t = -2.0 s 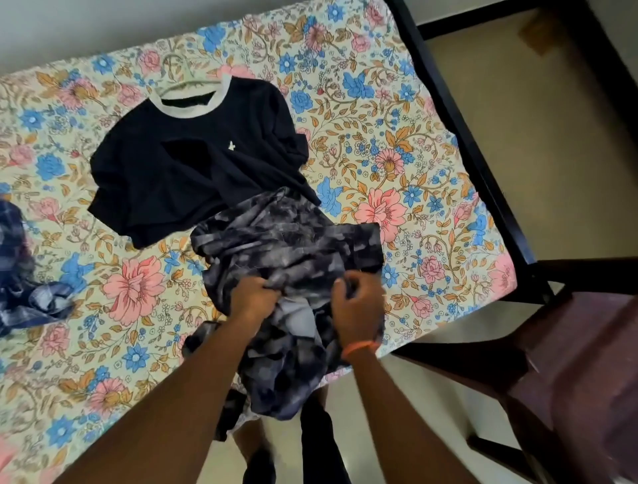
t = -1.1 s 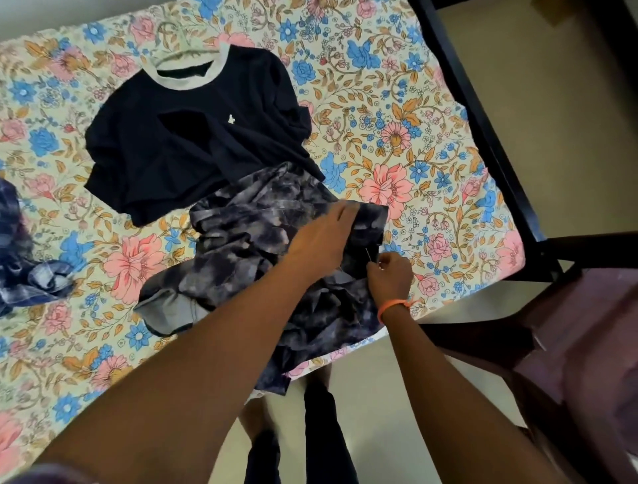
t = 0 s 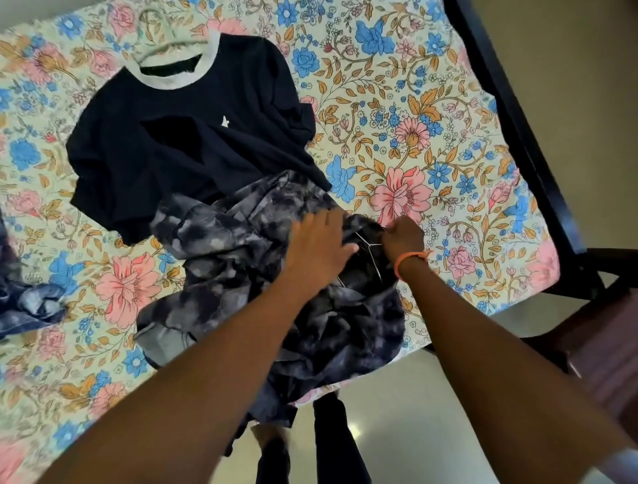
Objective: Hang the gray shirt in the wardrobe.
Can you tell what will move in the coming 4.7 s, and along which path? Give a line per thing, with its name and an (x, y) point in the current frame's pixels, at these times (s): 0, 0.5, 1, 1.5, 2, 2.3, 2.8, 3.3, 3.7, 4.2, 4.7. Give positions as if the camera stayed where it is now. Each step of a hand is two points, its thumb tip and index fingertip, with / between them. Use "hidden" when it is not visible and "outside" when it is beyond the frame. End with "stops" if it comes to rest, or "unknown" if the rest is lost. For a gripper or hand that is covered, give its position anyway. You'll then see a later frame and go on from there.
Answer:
left hand: (356, 240)/(339, 213) (313, 183)/(310, 179) unknown
right hand: (383, 235)/(389, 233) (408, 209)/(400, 213) unknown

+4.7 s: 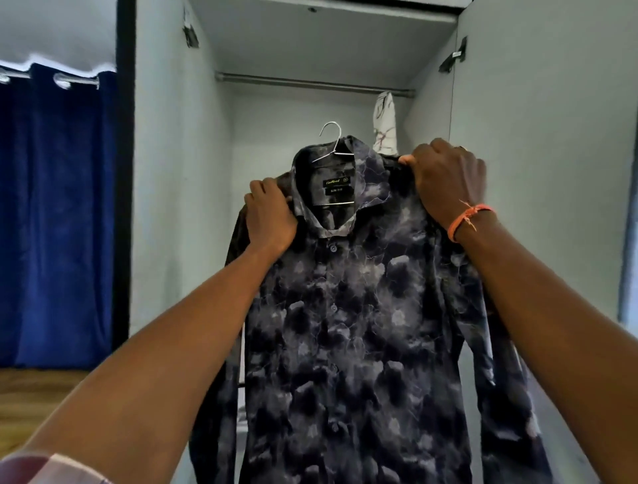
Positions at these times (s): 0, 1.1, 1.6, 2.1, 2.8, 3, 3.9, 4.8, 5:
gray patterned shirt on wire hanger: (354, 344) (360, 206) (372, 187) (383, 192) (367, 201) (366, 200) (375, 199) (378, 194) (379, 193)
left hand: (281, 204)/(273, 190) (339, 152)/(343, 145) (353, 145)/(356, 137) (356, 151)/(357, 144) (372, 239)/(372, 235) (364, 252)/(364, 251) (323, 245)/(325, 250) (300, 227)/(306, 227) (294, 231)/(291, 234)
right hand: (413, 155)/(429, 160) (385, 113)/(387, 111) (386, 97)/(389, 94) (386, 101)/(390, 95) (394, 190)/(400, 177) (383, 216)/(388, 201) (345, 247)/(349, 244) (346, 240)/(353, 232) (340, 240)/(349, 230)

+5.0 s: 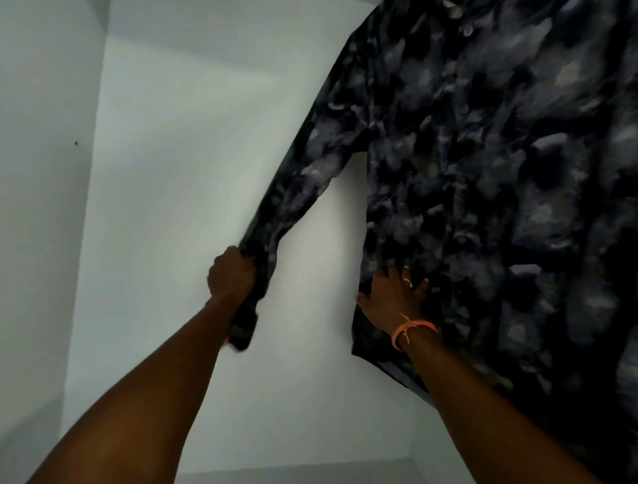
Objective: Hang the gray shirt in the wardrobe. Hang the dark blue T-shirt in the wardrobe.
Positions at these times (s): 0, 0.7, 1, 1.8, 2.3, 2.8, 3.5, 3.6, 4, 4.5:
left hand: (247, 261)/(240, 267) (328, 383)/(333, 369) outside unknown
right hand: (357, 292)/(378, 268) (351, 382)/(350, 358) outside unknown

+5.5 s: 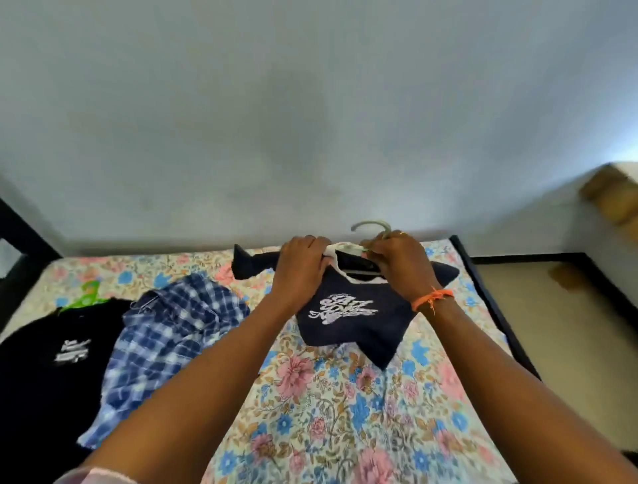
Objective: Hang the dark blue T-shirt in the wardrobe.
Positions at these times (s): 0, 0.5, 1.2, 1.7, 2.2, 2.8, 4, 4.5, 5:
dark blue T-shirt on white hanger: (351, 311) outside hidden hidden hidden hidden hidden hidden hidden
left hand: (328, 258)/(330, 245) outside unknown
right hand: (368, 253)/(362, 250) outside unknown

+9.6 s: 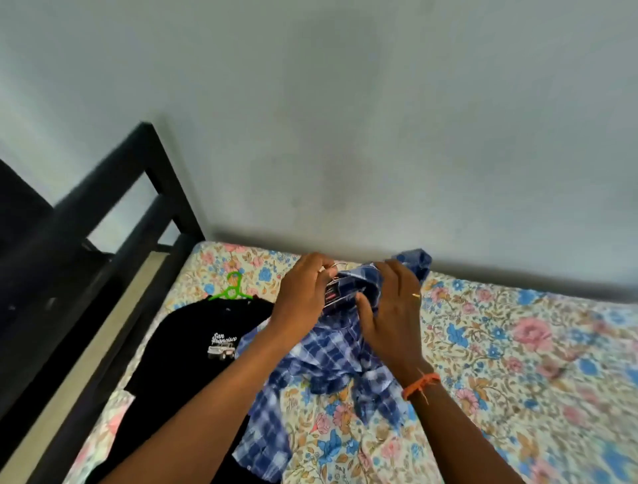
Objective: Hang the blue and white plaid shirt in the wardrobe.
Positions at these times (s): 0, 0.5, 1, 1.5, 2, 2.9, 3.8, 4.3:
blue and white plaid shirt on hanger: (329, 354) outside hidden hidden hidden hidden hidden hidden
left hand: (331, 268)/(332, 270) (636, 305)/(627, 298) unknown
right hand: (361, 292)/(378, 265) outside unknown

